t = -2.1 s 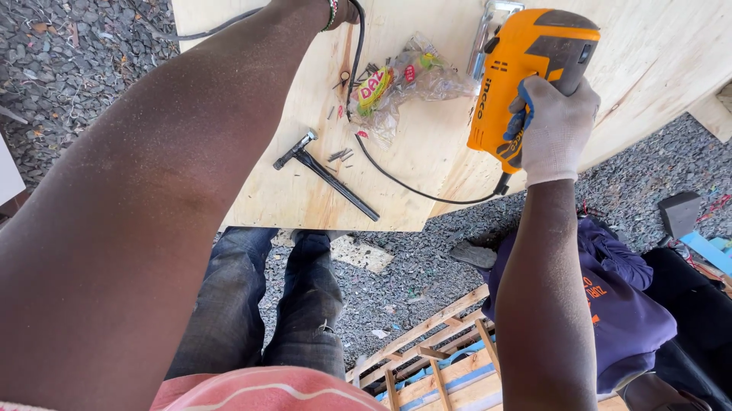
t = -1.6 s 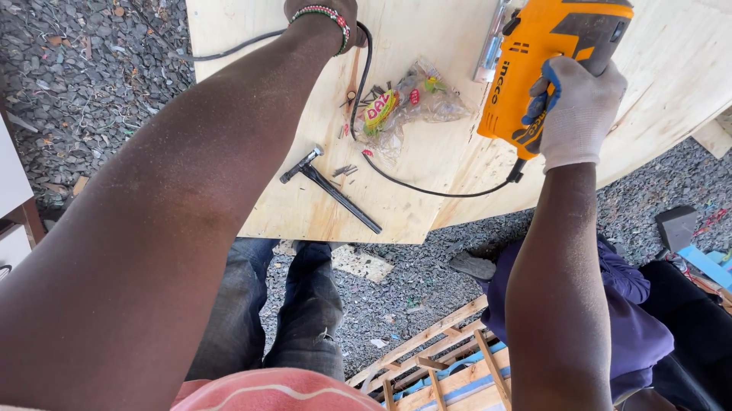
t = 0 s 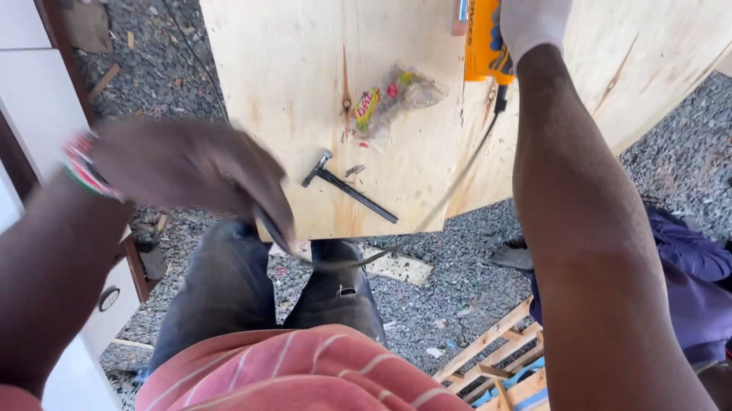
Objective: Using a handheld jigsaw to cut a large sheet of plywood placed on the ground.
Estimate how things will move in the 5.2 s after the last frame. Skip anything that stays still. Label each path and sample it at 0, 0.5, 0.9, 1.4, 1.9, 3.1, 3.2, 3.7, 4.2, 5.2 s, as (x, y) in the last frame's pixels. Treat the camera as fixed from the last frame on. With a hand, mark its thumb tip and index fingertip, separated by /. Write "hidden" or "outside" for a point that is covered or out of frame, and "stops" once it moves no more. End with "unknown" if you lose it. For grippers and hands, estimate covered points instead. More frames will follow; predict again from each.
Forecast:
orange Ingco jigsaw: (485, 37) outside outside outside outside outside outside outside outside outside
black power cord: (366, 260) (353, 116) (345, 18) outside outside (371, 1) (374, 6) outside outside outside
right hand: outside (510, 6)/(506, 11) outside/(503, 9) outside outside outside outside outside outside outside

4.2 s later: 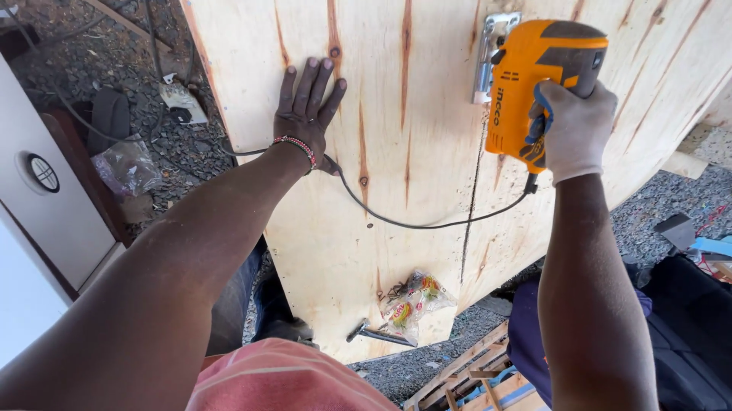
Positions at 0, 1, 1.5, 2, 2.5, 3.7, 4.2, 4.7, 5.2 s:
orange Ingco jigsaw: (540, 82) outside outside outside outside outside outside outside outside
black power cord: (406, 225) (420, 205) (427, 187) (440, 160) (453, 110) outside outside outside outside
left hand: (339, 177)/(342, 81) (345, 175)/(348, 83) (349, 174)/(350, 81) (347, 173)/(353, 84) (350, 140)/(358, 57) outside outside outside outside
right hand: (548, 89)/(545, 98) outside outside outside outside outside outside unknown

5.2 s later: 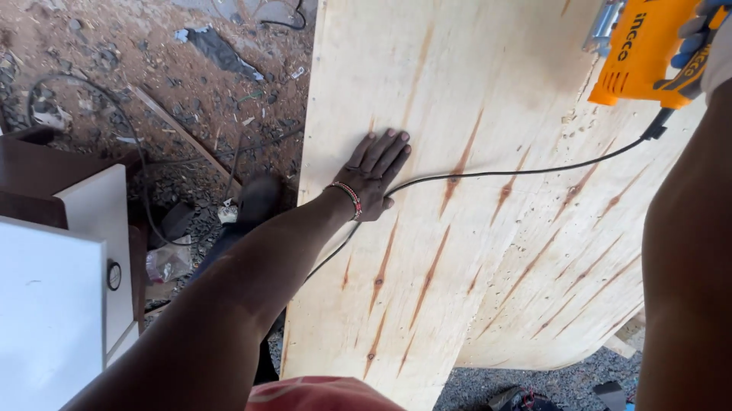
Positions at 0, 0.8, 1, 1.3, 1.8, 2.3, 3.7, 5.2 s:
orange Ingco jigsaw: (652, 46) (686, 28) (689, 17) (692, 6) (708, 2) (710, 0) (693, 35) outside
black power cord: (498, 174) (490, 128) (489, 61) (486, 52) (483, 60) (486, 59) (440, 128) outside
large plywood offcut: (566, 274) (566, 274) (566, 274) (566, 274) (566, 274) (566, 274) (566, 274) outside
left hand: (394, 198)/(409, 144) (359, 107)/(371, 88) outside outside outside outside outside outside
right hand: outside/(697, 12) (702, 20)/(719, 22) (707, 16)/(711, 13) (706, 12)/(706, 11) (717, 3)/outside (714, 1)/(720, 2) (704, 58)/(698, 64) outside

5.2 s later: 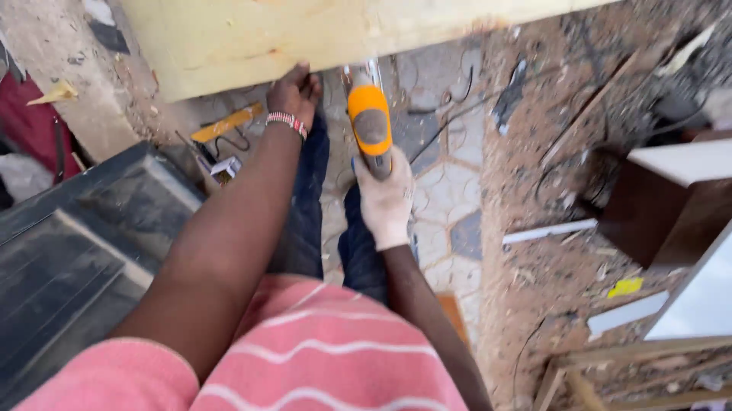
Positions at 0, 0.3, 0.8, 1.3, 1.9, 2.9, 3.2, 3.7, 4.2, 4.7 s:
orange Ingco jigsaw: (368, 116) (357, 116) (351, 109) (348, 101) (328, 74) outside outside outside outside outside
large plywood offcut: (234, 40) (230, 41) (229, 42) (226, 45) (224, 41) (204, 23) (195, 8) outside outside outside
left hand: (310, 60)/(303, 66) (310, 62)/(304, 69) (316, 64)/(313, 71) (296, 64)/(304, 73) (275, 77)/(283, 79) (285, 85)/(292, 89) (285, 85)/(291, 89) (290, 89)/(296, 94) (298, 96)/(298, 97) (304, 100)/(303, 97)
right hand: (360, 157)/(378, 152) (346, 154)/(359, 153) (340, 149)/(356, 155) (337, 133)/(355, 129) (321, 93)/(336, 101) outside outside outside outside outside

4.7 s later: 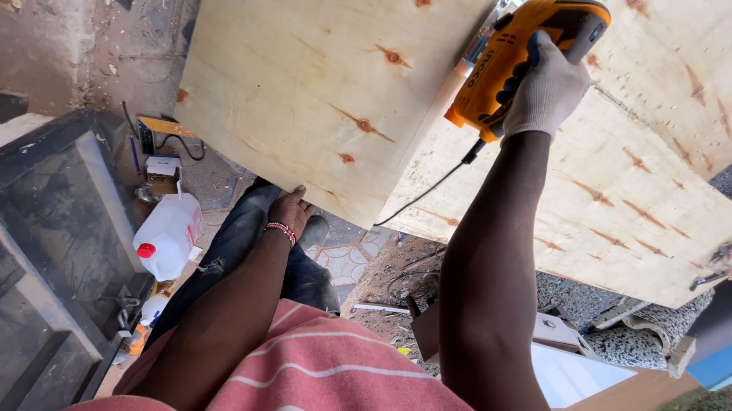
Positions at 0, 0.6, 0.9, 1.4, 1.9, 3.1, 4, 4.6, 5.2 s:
orange Ingco jigsaw: (520, 57) (579, 144) (633, 158) (631, 119) (624, 102) (586, 60) (567, 50) (565, 209) (440, 329)
large plywood offcut: (320, 100) (332, 96) (327, 100) (319, 119) (326, 120) (326, 119) (300, 104) (305, 57) (305, 57)
left hand: (304, 188)/(300, 178) (307, 187)/(302, 183) (304, 188)/(297, 176) (298, 191)/(291, 181) (300, 191)/(293, 185) (306, 192)/(298, 195) (302, 176)/(297, 166) (270, 132)/(268, 126) (369, 310)/(335, 295)
right hand: (540, 37)/(538, 53) (589, 151)/(596, 154) (631, 193)/(652, 181) (646, 155)/(660, 137) (639, 136)/(648, 122) (602, 86)/(607, 55) (585, 74)/(596, 56) (555, 243)/(573, 233) (456, 353)/(451, 344)

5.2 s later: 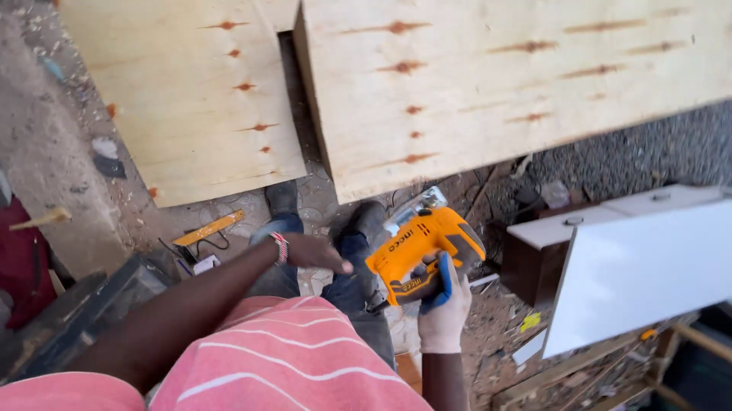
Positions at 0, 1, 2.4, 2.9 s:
orange Ingco jigsaw: (423, 249) (492, 326) (611, 295) (577, 291)
black power cord: (497, 71) (497, 71) (537, 272) (551, 275)
left hand: (349, 268)/(334, 278) (463, 339)/(454, 340) (549, 280)/(535, 274) (575, 222)/(562, 224)
right hand: (450, 261)/(444, 256) (488, 356)/(485, 353) (589, 305)/(592, 298) (551, 304)/(549, 298)

